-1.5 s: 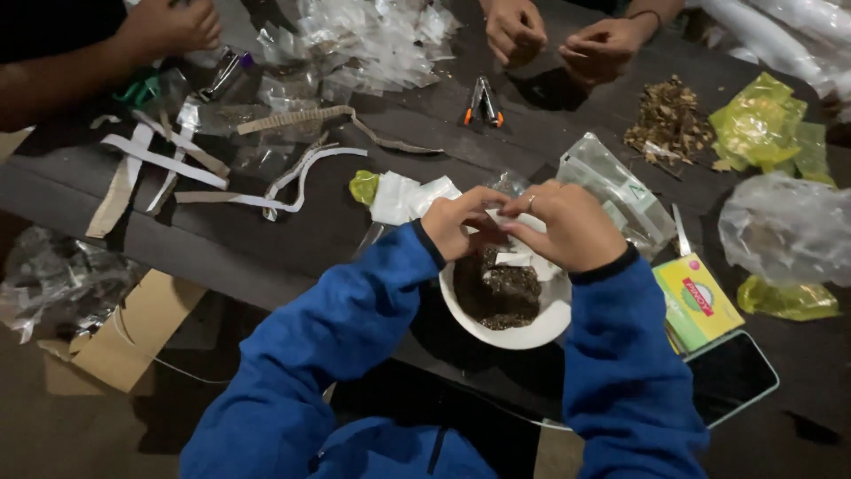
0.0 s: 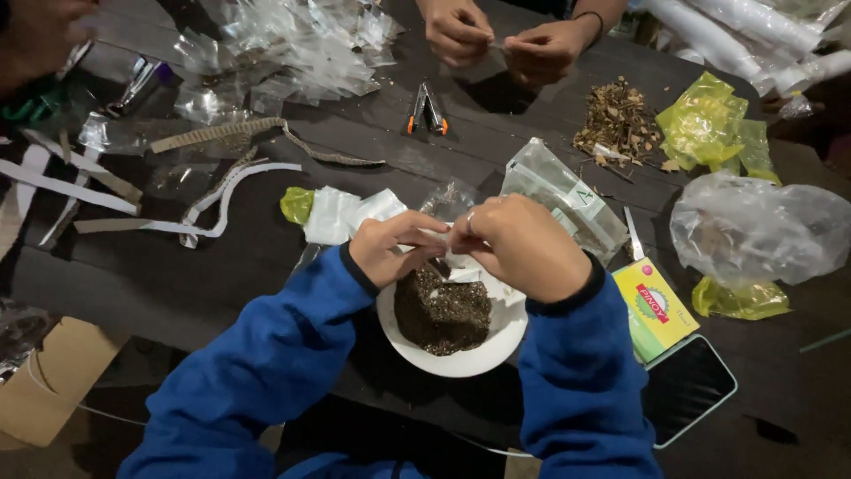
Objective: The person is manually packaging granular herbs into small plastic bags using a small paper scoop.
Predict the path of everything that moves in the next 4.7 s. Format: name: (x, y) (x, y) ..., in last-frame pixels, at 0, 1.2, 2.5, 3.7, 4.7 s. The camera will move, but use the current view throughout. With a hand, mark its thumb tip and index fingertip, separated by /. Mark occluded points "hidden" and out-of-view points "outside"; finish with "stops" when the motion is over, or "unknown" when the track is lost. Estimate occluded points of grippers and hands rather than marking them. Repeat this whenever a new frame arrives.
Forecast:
small clear plastic bag: (447, 242) (444, 227) (432, 229) (429, 230) (437, 238)
left hand: (443, 250)/(448, 230) (434, 233)/(431, 213) (432, 232)/(436, 206) (440, 246)/(437, 207) (437, 237)/(433, 236)
right hand: (461, 255)/(466, 249) (456, 230)/(453, 217) (440, 235)/(444, 232) (434, 238)/(437, 227) (439, 245)/(441, 233)

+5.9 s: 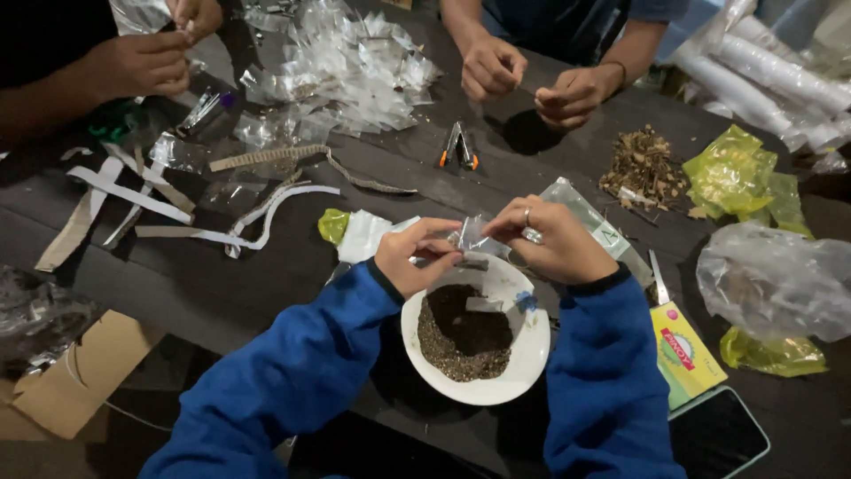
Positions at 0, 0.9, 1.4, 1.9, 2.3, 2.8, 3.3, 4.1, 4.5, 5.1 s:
small clear plastic bag: (473, 234) (488, 231) (490, 213) (499, 185) (504, 175) (507, 198) (514, 177) (446, 201) stops
left hand: (464, 257)/(463, 227) (408, 220)/(336, 177) (452, 254)/(430, 221) (454, 260)/(458, 253) (454, 261)/(458, 254) (454, 266)/(462, 262) (396, 210)/(403, 203) (413, 260)/(418, 231) (410, 262)/(411, 226) (399, 263)/(397, 224)
right hand: (502, 239)/(486, 235) (515, 232)/(497, 223) (513, 217)/(505, 203) (513, 209)/(510, 183) (517, 205)/(515, 177) (524, 192)/(526, 188) (524, 196)/(534, 171) (493, 249)/(460, 199) (479, 273)/(456, 235) (474, 311)/(465, 288)

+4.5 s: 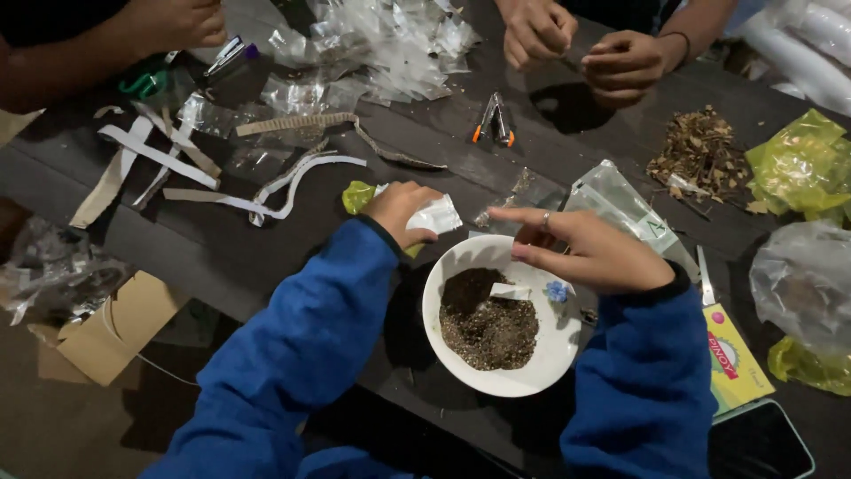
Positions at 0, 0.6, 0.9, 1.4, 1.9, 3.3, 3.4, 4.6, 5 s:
small white paper scoop: (511, 291) (511, 291) (499, 300) (498, 305) (497, 306) (508, 297) (508, 297) (503, 308) (508, 286)
small clear plastic bag: hidden hidden hidden hidden (427, 194) (479, 218) (485, 223) (474, 234) (473, 221)
left hand: (437, 236)/(441, 198) (426, 236)/(426, 194) (424, 226)/(420, 195) (418, 217)/(422, 186) (424, 197)/(423, 196) (475, 205)/(482, 202) (480, 214)/(484, 209) (479, 220)/(477, 223) (473, 218)/(481, 201)
right hand: (516, 252)/(492, 208) (505, 292)/(496, 266) (495, 316)/(491, 289) (493, 312)/(490, 296) (496, 313)/(491, 296) (494, 236)/(495, 230) (489, 233)/(493, 233) (511, 312)/(519, 294) (526, 291)/(531, 282)

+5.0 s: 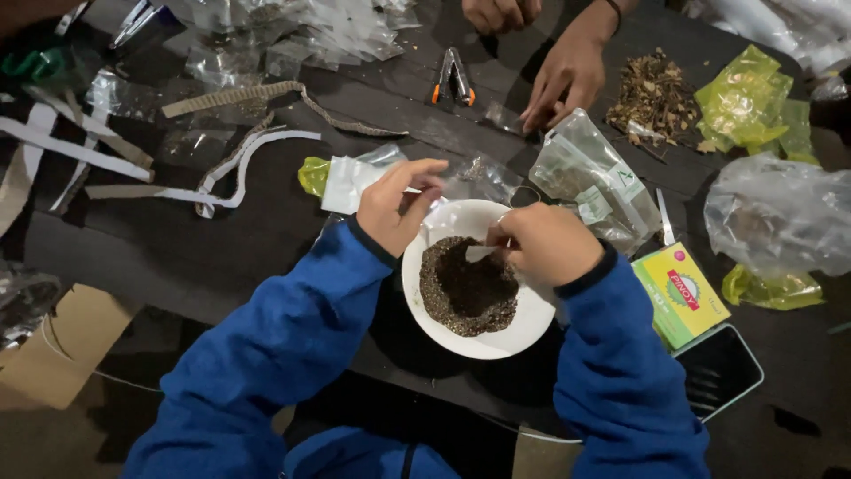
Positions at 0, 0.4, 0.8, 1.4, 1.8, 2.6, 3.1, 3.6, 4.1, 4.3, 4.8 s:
small white paper scoop: (481, 253) (479, 255) (472, 253) (461, 274) (482, 238) (447, 278) (480, 216) (475, 205) stops
small clear plastic bag: (440, 190) (444, 204) (453, 202) (458, 214) (453, 202) (451, 203) (450, 203) (452, 207) (452, 217) (453, 220) (450, 224)
left hand: (439, 187)/(446, 169) (445, 191)/(441, 195) (451, 205)/(437, 195) (453, 212)/(438, 193) (451, 202)/(428, 185) (450, 200)/(426, 185) (454, 204)/(427, 186) (457, 208)/(434, 189) (464, 223)/(447, 197) (467, 229)/(453, 199) (469, 234)/(446, 191)
right hand: (500, 256)/(504, 246) (503, 253)/(507, 241) (496, 253)/(498, 248) (476, 276)/(471, 260) (495, 240)/(486, 232) (465, 273)/(457, 268) (496, 221)/(487, 211) (495, 207)/(484, 201) (495, 205)/(489, 209) (501, 208)/(488, 206) (493, 191)/(494, 204)

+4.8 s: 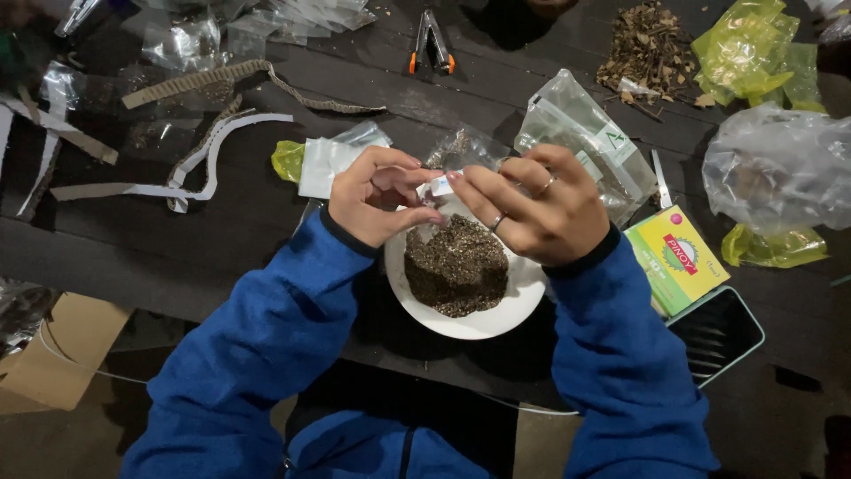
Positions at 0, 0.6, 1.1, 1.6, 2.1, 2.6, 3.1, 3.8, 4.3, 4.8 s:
small white paper scoop: (443, 185) (474, 180) (480, 244) stops
small clear plastic bag: (428, 205) (431, 186) (433, 193) (437, 192) (444, 192) (443, 198) (443, 199) (436, 199) (435, 205) (443, 218)
left hand: (449, 214)/(421, 170) (436, 208)/(406, 163) (442, 210)/(419, 162) (447, 216)/(429, 168) (443, 213)/(429, 169) (433, 192)/(430, 171) (445, 210)/(440, 187) (446, 211)/(437, 180) (441, 203)/(426, 189) (452, 219)/(450, 194)
right hand: (467, 167)/(469, 181) (503, 193)/(499, 179) (443, 214)/(441, 194) (456, 186)/(463, 186) (461, 181)/(472, 183) (454, 199)/(462, 197) (455, 205)/(455, 184) (451, 200)/(439, 170) (444, 205)/(431, 164) (444, 207)/(437, 175)

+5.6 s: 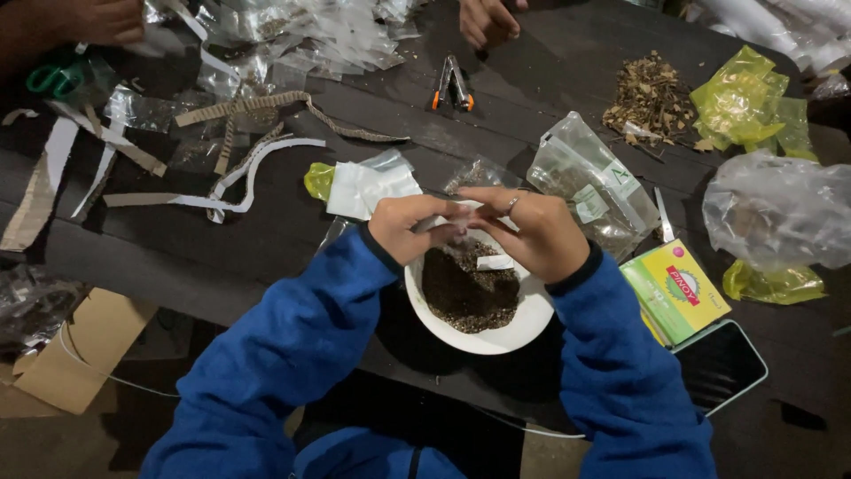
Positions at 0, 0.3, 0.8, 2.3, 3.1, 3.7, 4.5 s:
small clear plastic bag: (461, 224) (468, 215) (497, 166) (514, 133) hidden hidden hidden
small clear plastic bag: hidden hidden hidden hidden hidden (385, 184) (443, 213)
left hand: (466, 228)/(464, 206) (467, 216)/(461, 199) (381, 152)/(388, 140) (373, 171)/(377, 152) (398, 170)/(397, 161) (391, 207)/(358, 199) (435, 204)/(440, 194)
right hand: (465, 218)/(461, 198) (464, 219)/(465, 184) (525, 168)/(511, 157) (506, 176)/(523, 140) (500, 179)/(497, 154) (485, 194)/(484, 169) (461, 208)/(456, 207)

